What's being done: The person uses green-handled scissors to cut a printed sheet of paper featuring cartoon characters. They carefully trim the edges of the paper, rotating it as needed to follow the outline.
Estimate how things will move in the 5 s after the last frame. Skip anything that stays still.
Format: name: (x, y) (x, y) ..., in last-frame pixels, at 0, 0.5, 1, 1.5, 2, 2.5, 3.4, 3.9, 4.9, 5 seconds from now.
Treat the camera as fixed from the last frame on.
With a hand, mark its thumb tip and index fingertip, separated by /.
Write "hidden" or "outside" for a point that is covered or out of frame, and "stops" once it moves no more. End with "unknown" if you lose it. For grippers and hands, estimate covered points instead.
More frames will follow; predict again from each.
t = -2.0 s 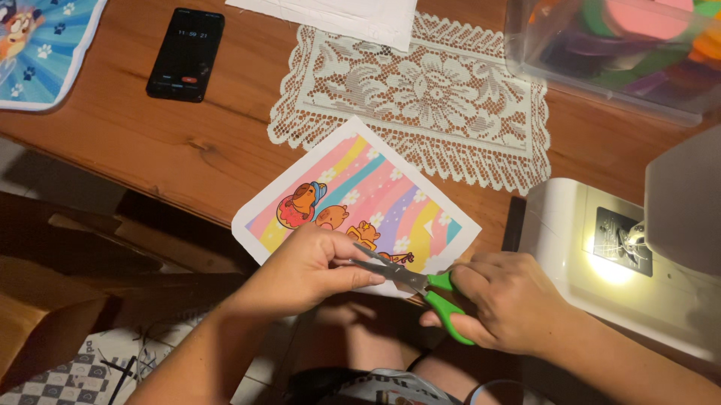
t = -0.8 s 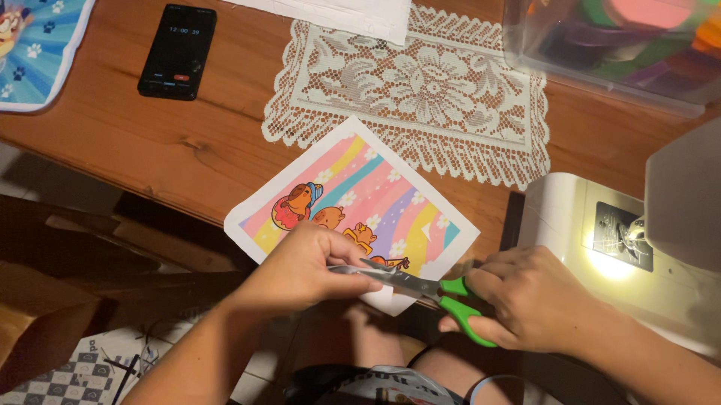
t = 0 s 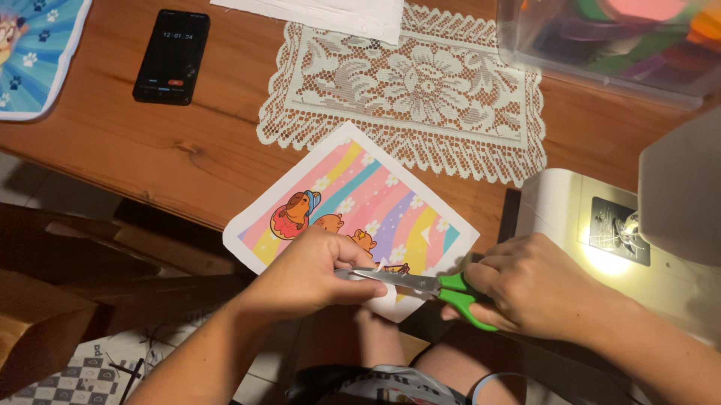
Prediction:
green-handled scissors: (430, 287) (451, 341) (449, 391) (466, 393) (445, 294) (413, 275) (423, 287) (427, 291) (449, 365) (464, 384)
pastel striped sheet with cartoon capybaras: (349, 217) (351, 218) (368, 202) (362, 198) (356, 194) (355, 202) (356, 212) (356, 219) (360, 224) (361, 224)
left hand: (384, 293)/(377, 292) (378, 296)/(370, 297) (354, 180)/(373, 175) (389, 291)/(414, 281) (373, 268)/(384, 260) (365, 277)/(376, 272) (370, 280)/(362, 290) (376, 291)/(354, 294) (385, 300)/(370, 303) (378, 291)/(373, 289)
right hand: (449, 315)/(483, 289) (477, 364)/(489, 335) (458, 369)/(469, 369) (486, 371)/(499, 381) (466, 336)/(488, 303) (422, 319)/(461, 282) (436, 325)/(459, 290) (439, 330)/(476, 294) (485, 376)/(490, 347) (481, 374)/(509, 370)

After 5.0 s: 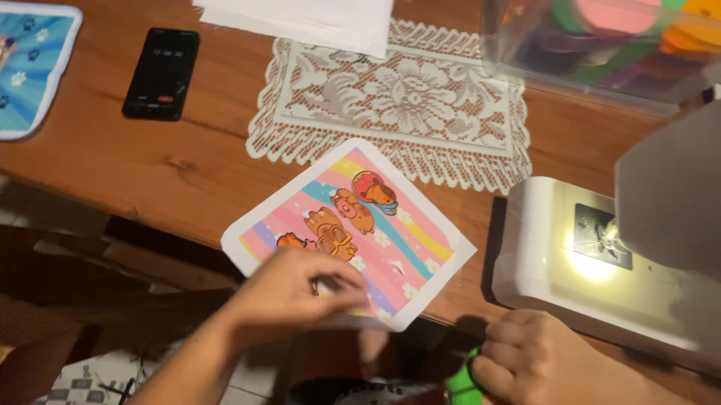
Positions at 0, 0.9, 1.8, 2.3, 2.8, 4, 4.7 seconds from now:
green-handled scissors: (453, 392) (497, 379) (414, 300) (411, 302) (414, 306) (424, 313) (435, 387)
pastel striped sheet with cartoon capybaras: (348, 234) (369, 200) (357, 218) (358, 221) (356, 225) (359, 243) (360, 240)
left hand: (366, 301)/(362, 298) (407, 319)/(409, 296) (363, 294)/(376, 290) (356, 303)/(365, 297) (366, 300)/(370, 299) (371, 311)/(362, 313) (367, 291)/(362, 290)
right hand: (469, 382)/(498, 376) (524, 387)/(543, 379) (421, 346)/(456, 309) (419, 348)/(453, 310) (424, 345)/(463, 320) (435, 346)/(473, 316) (442, 372)/(460, 379)

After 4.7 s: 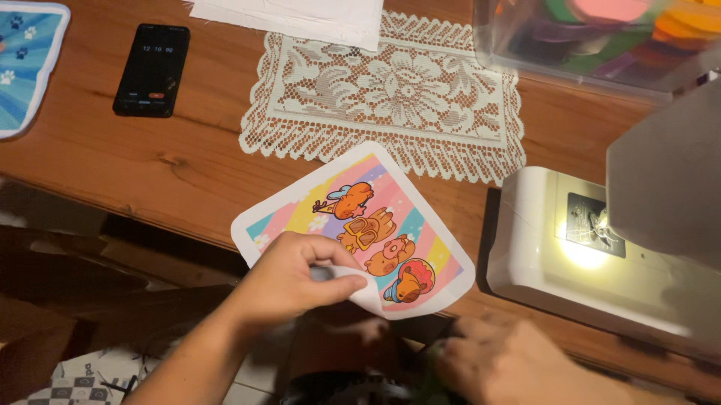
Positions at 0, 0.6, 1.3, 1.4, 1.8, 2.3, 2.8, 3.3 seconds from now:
green-handled scissors: (431, 377) (424, 310) (409, 304) (408, 303) (418, 301) (442, 392) outside (519, 372)
pastel striped sheet with cartoon capybaras: (355, 233) (361, 238) (358, 238) (357, 238) (358, 238) (285, 367) (122, 241) (322, 195)
left hand: (363, 283)/(358, 282) (356, 291)/(364, 285) (351, 288)/(363, 283) (353, 287)/(359, 284) (356, 285)/(357, 283) (385, 316)/(391, 250) outside (435, 193)/(420, 193)
right hand: (438, 362)/(456, 368) (424, 357)/(464, 334) (417, 346)/(455, 326) (422, 337)/(451, 324) (424, 340)/(442, 320) (438, 397)/(461, 396) outside/(460, 354) outside/(501, 360)

